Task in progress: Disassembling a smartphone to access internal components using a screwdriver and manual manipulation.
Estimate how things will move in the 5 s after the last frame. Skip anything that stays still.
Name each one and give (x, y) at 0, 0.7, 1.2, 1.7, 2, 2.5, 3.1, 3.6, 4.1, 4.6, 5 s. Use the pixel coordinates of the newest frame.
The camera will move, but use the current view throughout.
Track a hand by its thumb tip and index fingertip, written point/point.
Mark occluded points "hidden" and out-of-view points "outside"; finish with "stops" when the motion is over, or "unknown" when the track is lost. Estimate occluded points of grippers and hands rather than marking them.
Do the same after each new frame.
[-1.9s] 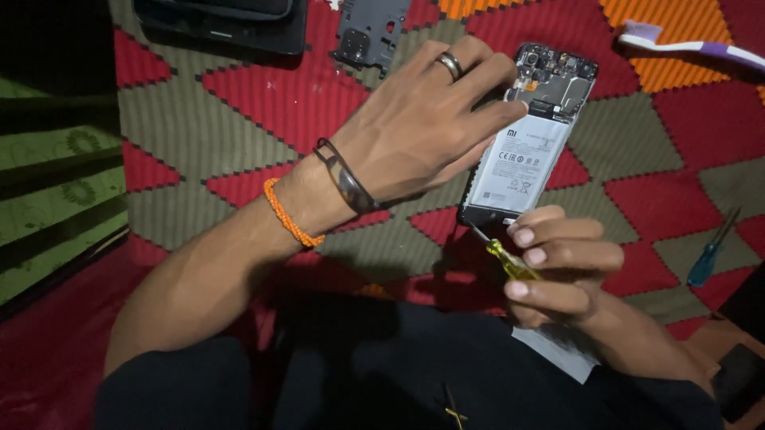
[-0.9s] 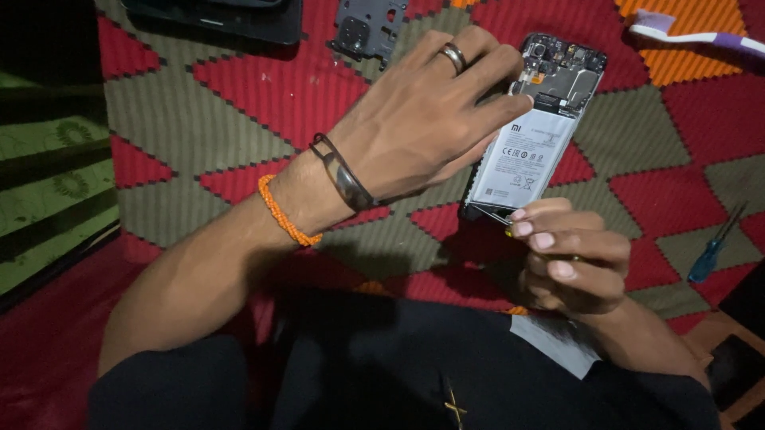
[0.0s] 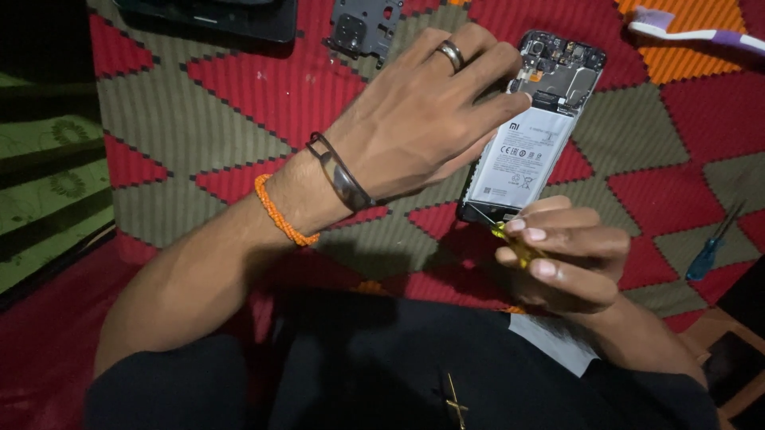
left hand: (496, 115)/(517, 93) (490, 114)/(517, 93) (493, 116)/(517, 91) (491, 111)/(516, 96) (492, 116)/(520, 92) (491, 114)/(519, 97) (496, 125)/(524, 93) stops
right hand: (498, 242)/(540, 266) (518, 244)/(533, 268) (528, 253)/(536, 261) (514, 260)/(533, 263) (520, 276)/(535, 260) (484, 270)/(514, 270) (490, 259)/(514, 282) (492, 260)/(517, 276) (508, 246)/(535, 275) (503, 253)/(538, 276) (487, 262)/(512, 281)

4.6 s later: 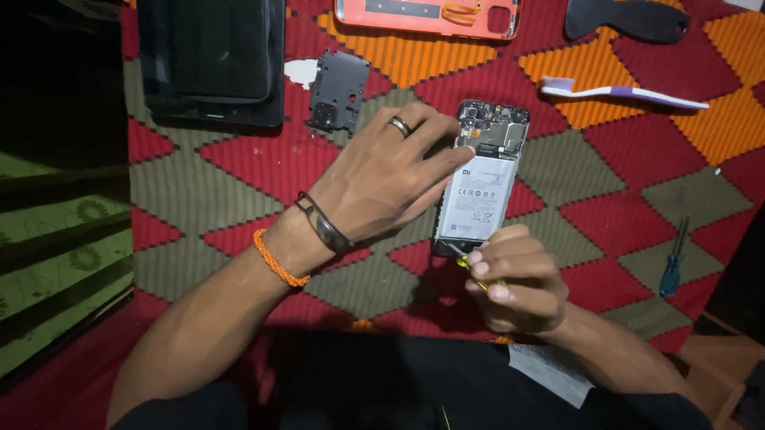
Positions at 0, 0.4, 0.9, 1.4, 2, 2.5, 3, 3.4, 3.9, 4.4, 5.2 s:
yellow-handled screwdriver: (471, 269) (471, 273) (472, 274) (463, 260) (461, 255) (473, 269) (471, 269) (477, 262) (475, 269) (477, 265) (503, 259)
left hand: (452, 177)/(462, 148) (449, 174)/(461, 147) (451, 175)/(462, 148) (454, 177)/(463, 148) (452, 175)/(463, 148) (453, 176)/(463, 146) (453, 175)/(463, 148) (452, 172)/(462, 145) (446, 165)/(457, 149) (447, 165)/(458, 149) (452, 186)/(462, 165)
right hand: (467, 276)/(493, 289) (455, 285)/(474, 298) (459, 288)/(476, 301) (465, 280)/(483, 288) (478, 286)/(480, 290) (467, 288)/(478, 291) (460, 280)/(474, 288) (485, 293)/(493, 281) (480, 290)/(494, 291) (467, 267)/(497, 285) (511, 265)/(541, 276)

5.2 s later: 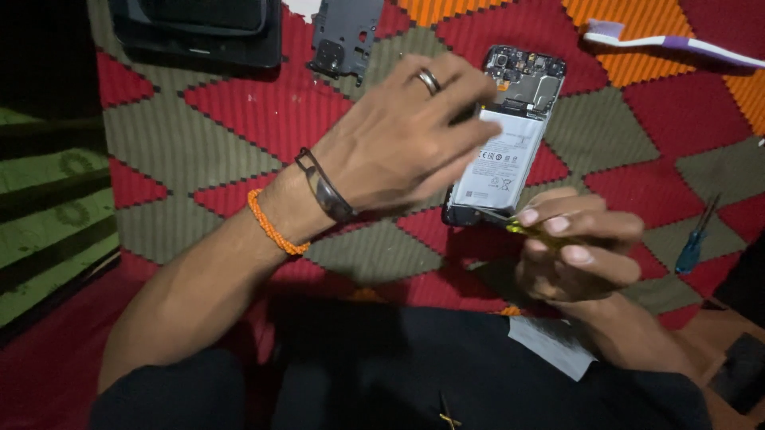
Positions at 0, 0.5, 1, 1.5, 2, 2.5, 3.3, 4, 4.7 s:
yellow-handled screwdriver: (528, 232) (562, 227) (605, 222) (612, 225) (581, 193) (577, 188) (527, 214) (522, 221) (523, 226)
left hand: (475, 147)/(489, 123) (490, 190)/(482, 174) (427, 83)/(415, 54) (422, 51)/(422, 25) (457, 224)/(461, 206) (452, 219)/(457, 214) (447, 220)/(450, 209) (446, 220)/(449, 209) (457, 230)/(457, 216)
right hand: (536, 238)/(571, 252) (563, 231)/(599, 249) (606, 221)/(647, 245) (609, 224)/(648, 248) (590, 185)/(632, 184) (578, 178)/(617, 169) (516, 209)/(546, 206) (510, 218)/(540, 222) (519, 223)/(554, 222)

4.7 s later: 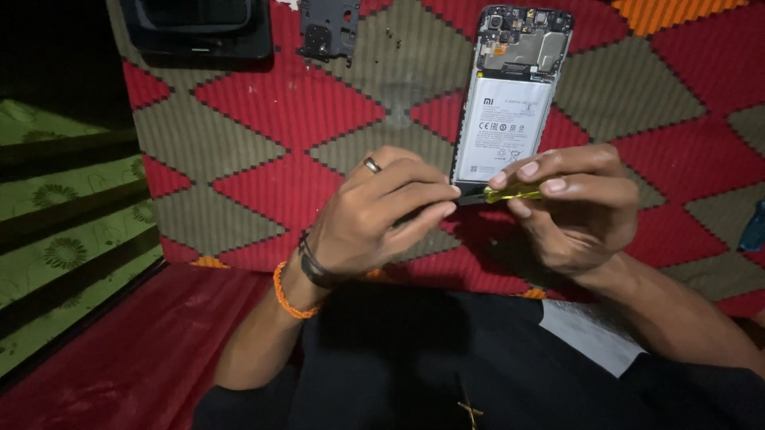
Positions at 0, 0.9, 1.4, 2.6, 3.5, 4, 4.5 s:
yellow-handled screwdriver: (504, 193) (485, 199) (511, 197) (654, 178) (637, 182) stops
opened smartphone with battery: (512, 107) (505, 109) (505, 109) (515, 106) (520, 113) (518, 122) (525, 127)
left hand: (453, 206)/(450, 191) (431, 193)/(428, 191) (432, 185)/(427, 169) (483, 193)/(482, 176) (515, 171)/(470, 80) (492, 169)/(471, 81) (495, 166)/(481, 83)
right hand: (517, 194)/(550, 190) (492, 216)/(501, 207) (521, 211)/(533, 211) (667, 185)/(693, 195) (520, 193)/(548, 157) (524, 200)/(554, 145) (559, 148)/(580, 90)

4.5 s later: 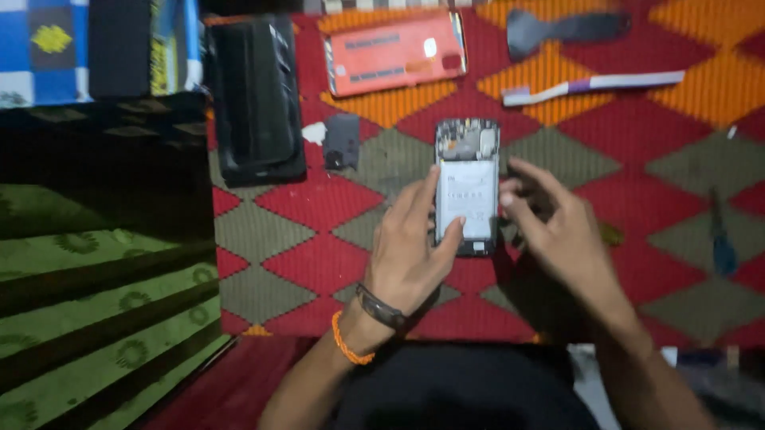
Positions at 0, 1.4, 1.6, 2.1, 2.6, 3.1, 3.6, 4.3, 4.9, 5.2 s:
opened smartphone with battery: (467, 189) (475, 182) (476, 185) (470, 192) (453, 150) (455, 173) (469, 191) (455, 179) (463, 190) (458, 183)
phone motherboard: (467, 140) (475, 140) (477, 142) (468, 158) (434, 120) (448, 152) (473, 183) (455, 166) (462, 182) (455, 165)
left hand: (458, 219)/(436, 168) (456, 231)/(436, 176) (454, 235)/(435, 177) (468, 215)/(468, 196) (458, 173)/(456, 159) (474, 185)/(472, 182) (482, 213)/(487, 193) (476, 195)/(474, 199) (482, 211)/(489, 185) (477, 200)/(477, 192)
right hand: (507, 203)/(512, 163) (507, 200)/(524, 160) (518, 185)/(520, 157) (503, 202)/(504, 171) (494, 219)/(499, 182) (468, 207)/(465, 188) (471, 206)/(476, 176) (467, 208)/(467, 191) (479, 218)/(476, 194) (479, 227)/(484, 211)

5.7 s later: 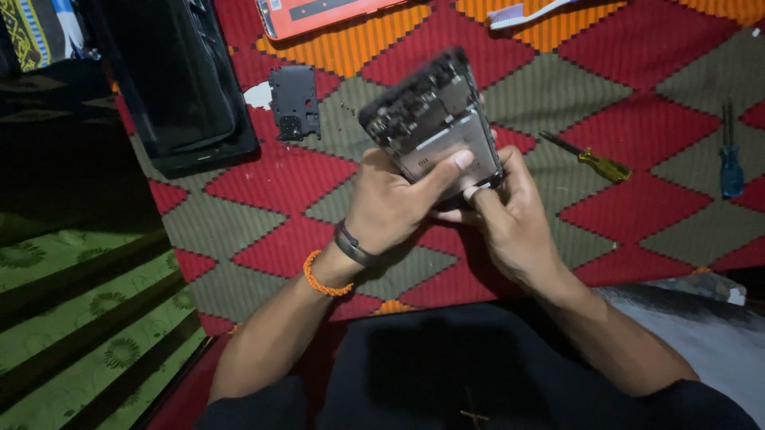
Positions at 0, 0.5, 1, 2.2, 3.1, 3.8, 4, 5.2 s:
opened smartphone with battery: (435, 137) (426, 130) (423, 138) (451, 174) (486, 211) (474, 193) (450, 180) (467, 177)
phone motherboard: (421, 100) (405, 93) (407, 81) (462, 117) (502, 17) (361, 61) stops
left hand: (471, 152)/(463, 141) (452, 150)/(455, 136) (449, 150)/(459, 112) (463, 167)/(464, 149) (489, 221)/(475, 216) (472, 204)/(468, 199) (449, 182)/(469, 163) (464, 196)/(469, 176)
right hand: (464, 186)/(472, 163) (473, 193)/(479, 153) (530, 164)/(537, 133) (482, 140)/(448, 94) (489, 40)/outside (380, 45)/(354, 24) unknown

